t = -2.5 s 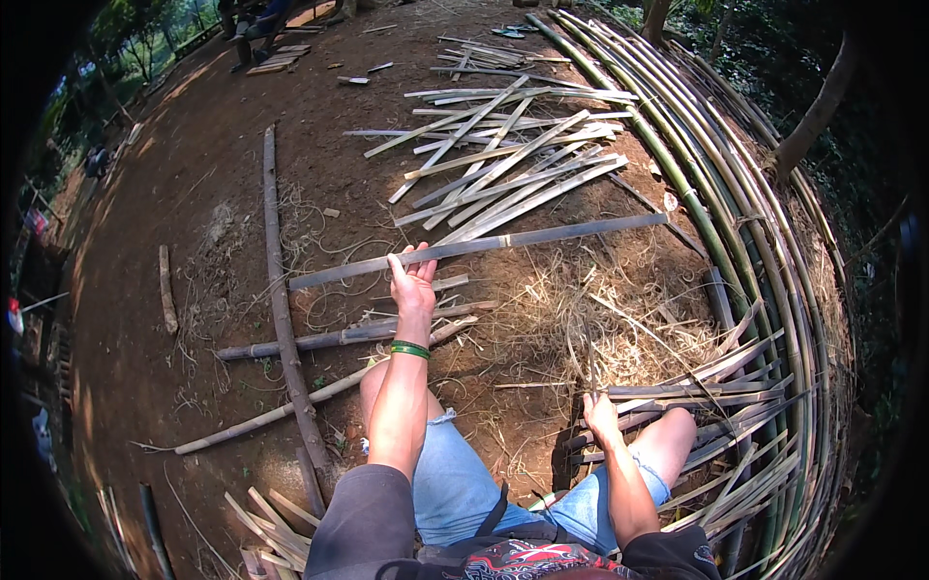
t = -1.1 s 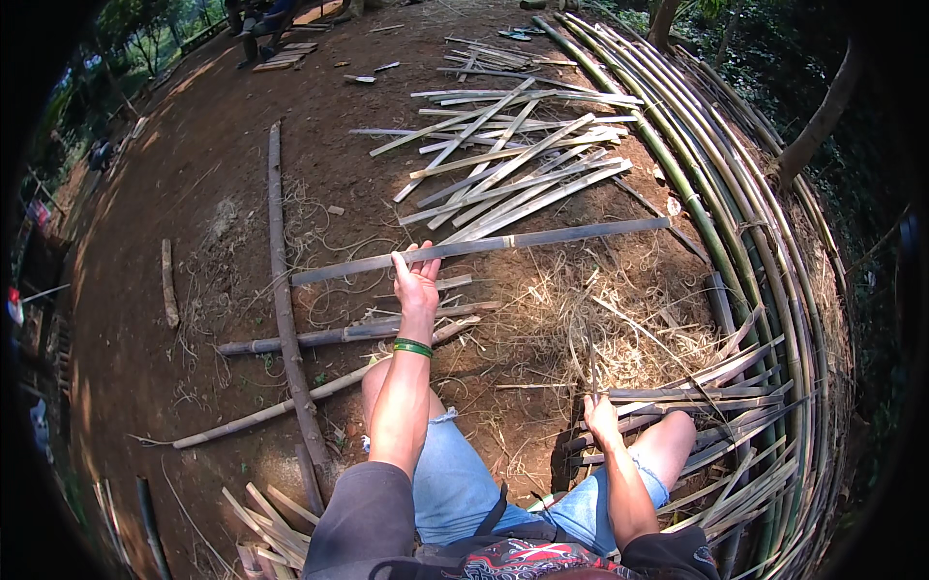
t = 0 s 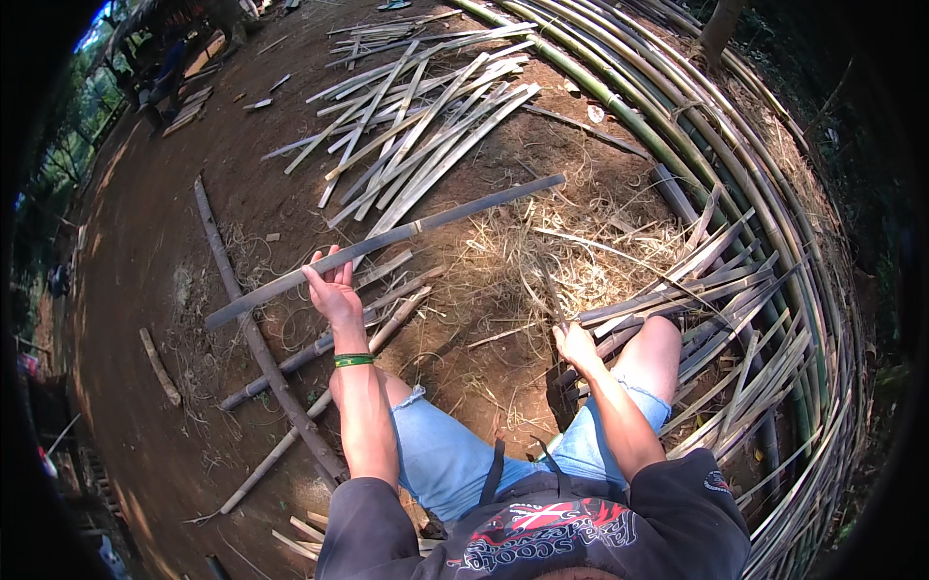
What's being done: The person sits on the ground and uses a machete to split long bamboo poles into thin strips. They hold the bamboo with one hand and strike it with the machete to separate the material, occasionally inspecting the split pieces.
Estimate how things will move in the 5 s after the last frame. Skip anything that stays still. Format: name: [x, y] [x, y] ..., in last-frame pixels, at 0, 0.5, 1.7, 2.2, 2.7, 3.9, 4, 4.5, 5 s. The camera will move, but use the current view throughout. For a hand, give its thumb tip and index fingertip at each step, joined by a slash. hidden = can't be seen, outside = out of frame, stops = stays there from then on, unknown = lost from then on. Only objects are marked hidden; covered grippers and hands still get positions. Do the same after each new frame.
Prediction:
machete: [552, 294] [554, 282] [518, 266] [537, 283] [499, 265] [545, 279] [543, 274] [576, 280] [578, 274]
flat bamboo strip with gray skin: [395, 235] [373, 233] [418, 197] [424, 208] [427, 208] [425, 190] [387, 198] [365, 254] [358, 275]
left hand: [301, 269]/[319, 253] [303, 223]/[325, 215] [323, 185]/[400, 202] [325, 217]/[401, 218] [342, 218]/[415, 216] [349, 194]/[419, 202] [306, 197]/[364, 199] [278, 260]/[298, 252] [352, 267]/[354, 265]
right hand: [556, 330]/[570, 333] [563, 314]/[563, 327] [538, 304]/[538, 316] [541, 315]/[538, 337] [521, 312]/[519, 326] [553, 311]/[557, 320] [554, 303]/[558, 312] [590, 285]/[589, 289] [595, 268]/[595, 276]

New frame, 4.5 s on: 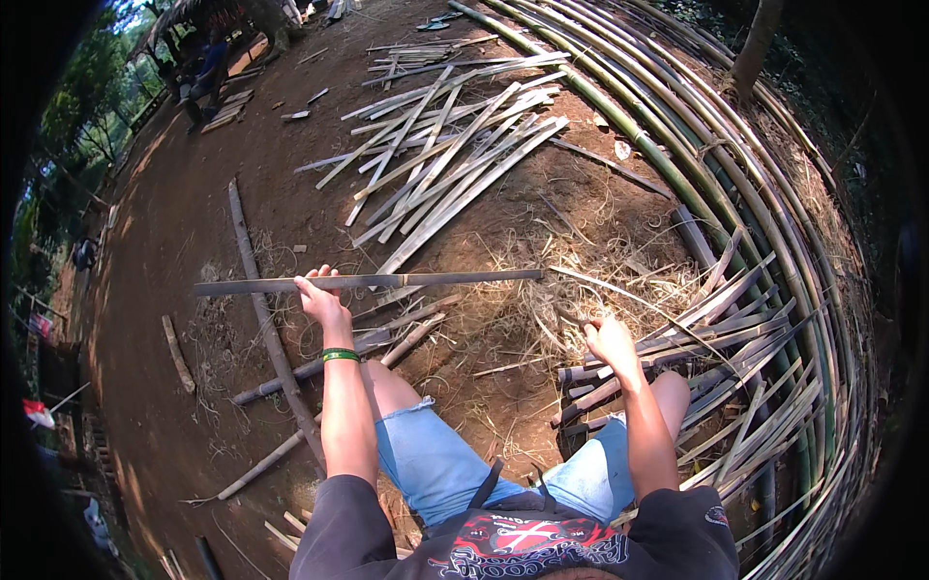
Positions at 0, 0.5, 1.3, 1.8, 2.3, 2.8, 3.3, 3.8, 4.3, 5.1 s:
machete: [578, 320] [580, 314] [571, 318] [570, 317] [571, 319] [567, 316] [569, 316] [570, 316] [569, 318] [560, 312]
flat bamboo strip with gray skin: [377, 280] [371, 298] [367, 208] [367, 207] [370, 196] [374, 187] [376, 192] [379, 197] [413, 259] [414, 280]
left hand: [295, 279]/[315, 272] [366, 290]/[369, 289] [322, 223]/[334, 218] [326, 217]/[342, 213] [329, 208]/[343, 204] [328, 203]/[344, 200] unknown

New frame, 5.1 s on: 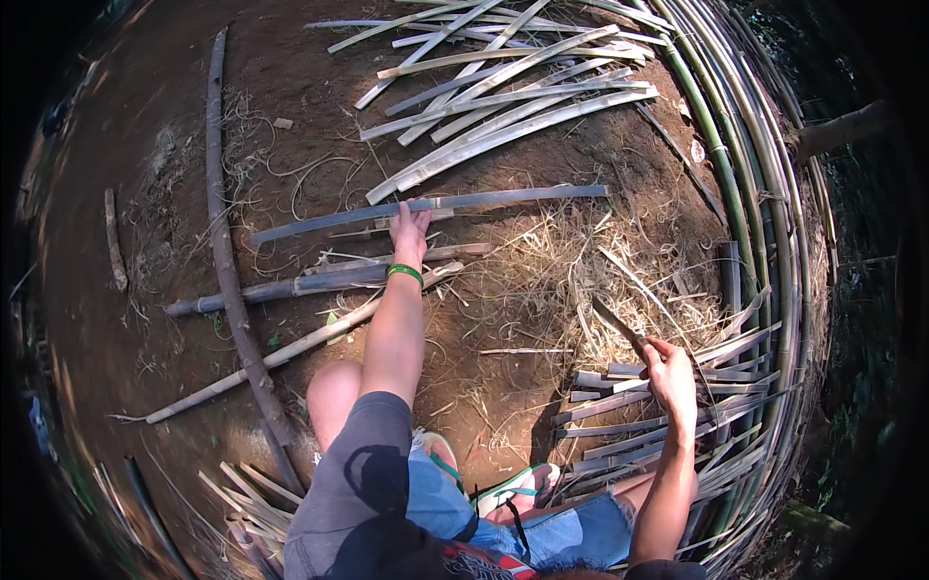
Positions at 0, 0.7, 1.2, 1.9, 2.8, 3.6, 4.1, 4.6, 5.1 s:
machete: [624, 328] [627, 330] [616, 333] [790, 471] [774, 546] [819, 457] [745, 317] [719, 272] [649, 258]
flat bamboo strip with gray skin: [433, 203] [464, 100] [494, 127] stops
flat bamboo strip with gray skin: hidden hidden [697, 457] [697, 457] [714, 472] [765, 391] [779, 425] [819, 541] hidden
left hand: [401, 202]/[413, 201] [435, 95]/[446, 113] [550, 326]/[535, 323] [589, 458]/[589, 440] [583, 470]/[575, 456] [618, 380]/[606, 408] [610, 426]/[578, 434] [591, 566]/[563, 533] unknown
right hand: [649, 346]/[652, 343] [643, 346]/[642, 344] [626, 351]/[628, 353] [766, 516]/[767, 499] [746, 578]/[750, 564] [787, 500]/[786, 481] [740, 371]/[735, 352] [715, 326]/[708, 307] [662, 280]/[646, 279]

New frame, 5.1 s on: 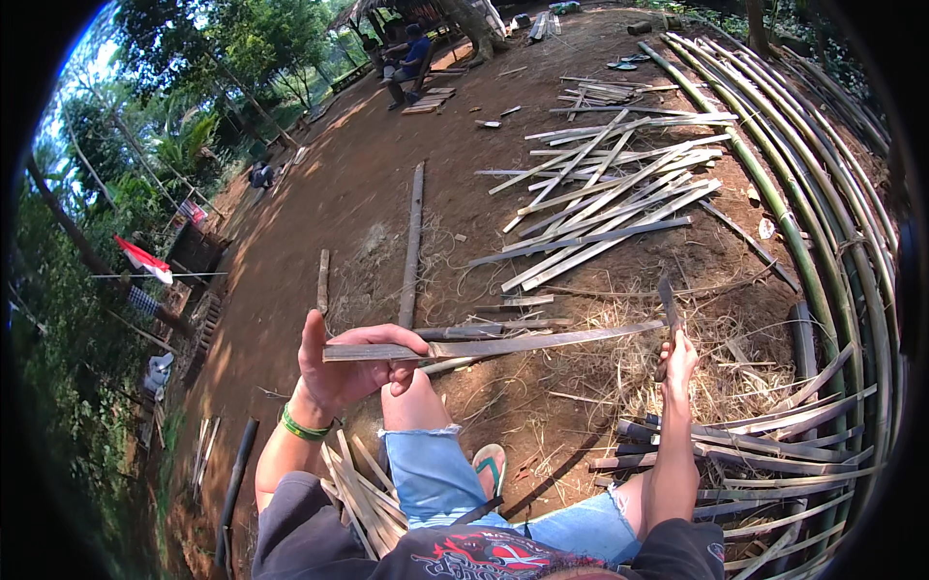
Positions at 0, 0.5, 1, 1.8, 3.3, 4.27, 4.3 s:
machete: [669, 312] [654, 333] [664, 330] [614, 307] [558, 304] [540, 364] [542, 368]
flat bamboo strip with gray skin: [501, 345] [464, 340] [452, 299] [462, 246] [472, 289] [496, 276] [496, 273]
left hand: [303, 309]/[423, 346] [278, 371]/[374, 335] [304, 260]/[361, 301] [410, 264]/[455, 296] [312, 313]/[357, 339] [307, 266]/[343, 299] [309, 259]/[344, 293]
right hand: [681, 329]/[673, 332] [662, 334]/[657, 339] [670, 337]/[663, 353] [605, 391]/[587, 392] [553, 384]/[563, 396] [552, 409]/[559, 423] [549, 414]/[556, 428]

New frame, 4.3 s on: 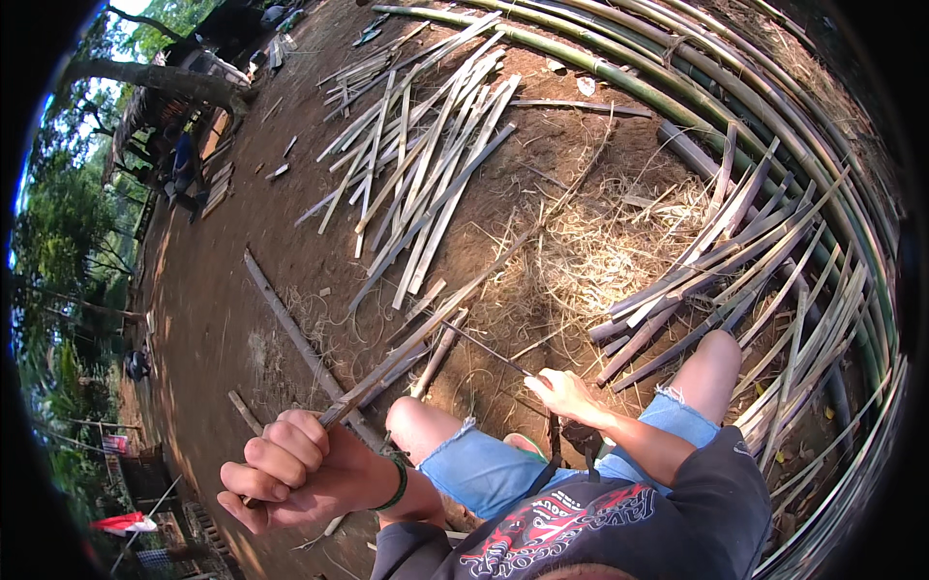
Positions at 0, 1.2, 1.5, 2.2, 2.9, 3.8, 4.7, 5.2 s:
machete: [491, 352] [504, 272] [523, 266] [532, 290] [518, 304] [521, 301] [478, 326] [548, 299]
flat bamboo strip with gray skin: [404, 352] [396, 333] [387, 326] [278, 394] [264, 446] [264, 457] [264, 471] [268, 474]
left hand: [225, 495]/[285, 494] [210, 484]/[265, 492] [189, 464]/[240, 469] [180, 455]/[229, 443] [195, 494]/[237, 477] [205, 504]/[249, 484] [216, 516]/[259, 491] [213, 515]/[262, 488]
right hand: [532, 382]/[547, 387] [524, 301]/[531, 303] [535, 288]/[544, 297] [551, 318]/[558, 336] [552, 340]/[561, 361] [551, 339]/[560, 359] [535, 391]/[546, 404] [569, 314]/[582, 329]

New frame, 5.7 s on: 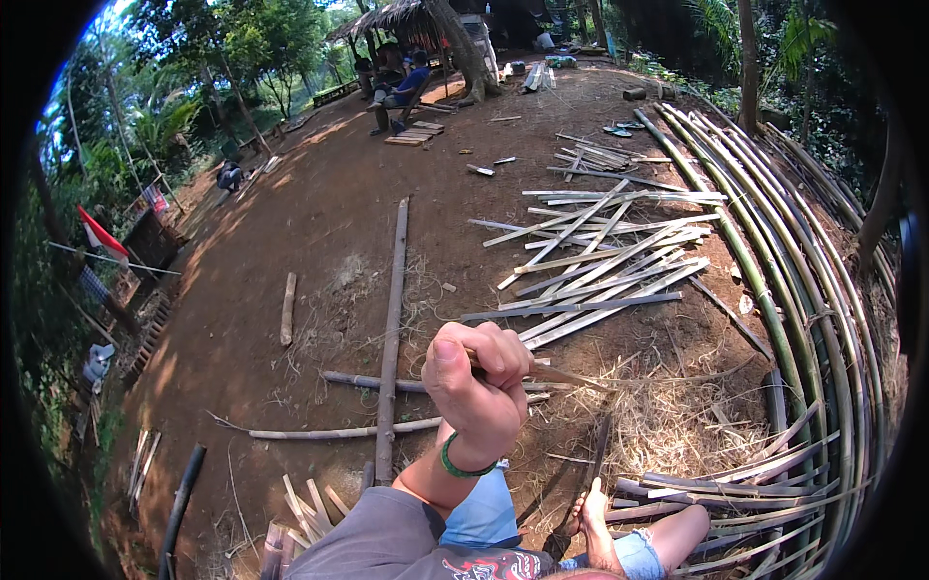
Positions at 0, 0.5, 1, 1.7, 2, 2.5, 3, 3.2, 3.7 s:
machete: [597, 457] [602, 428] [586, 402] [605, 418] [581, 415] [607, 421] [584, 407] [601, 431] [584, 422]
flat bamboo strip with gray skin: [540, 370] [529, 359] [536, 360] [550, 376] [526, 371] [536, 366] [529, 349] [532, 347] [522, 350]
left hand: [425, 340]/[486, 363] [404, 306]/[474, 332] [400, 338]/[479, 352] [342, 315]/[406, 347] [324, 310]/[381, 342] [331, 296]/[392, 323] [335, 267]/[390, 289] [339, 260]/[396, 285] [328, 273]/[387, 292]
right hand: [600, 476]/[584, 494] [600, 475]/[584, 492] [586, 465]/[574, 481] [601, 456]/[598, 466] [582, 459]/[580, 467] [603, 449]/[600, 463] [586, 451]/[583, 460] [598, 457]/[597, 471] [585, 458]/[584, 469]

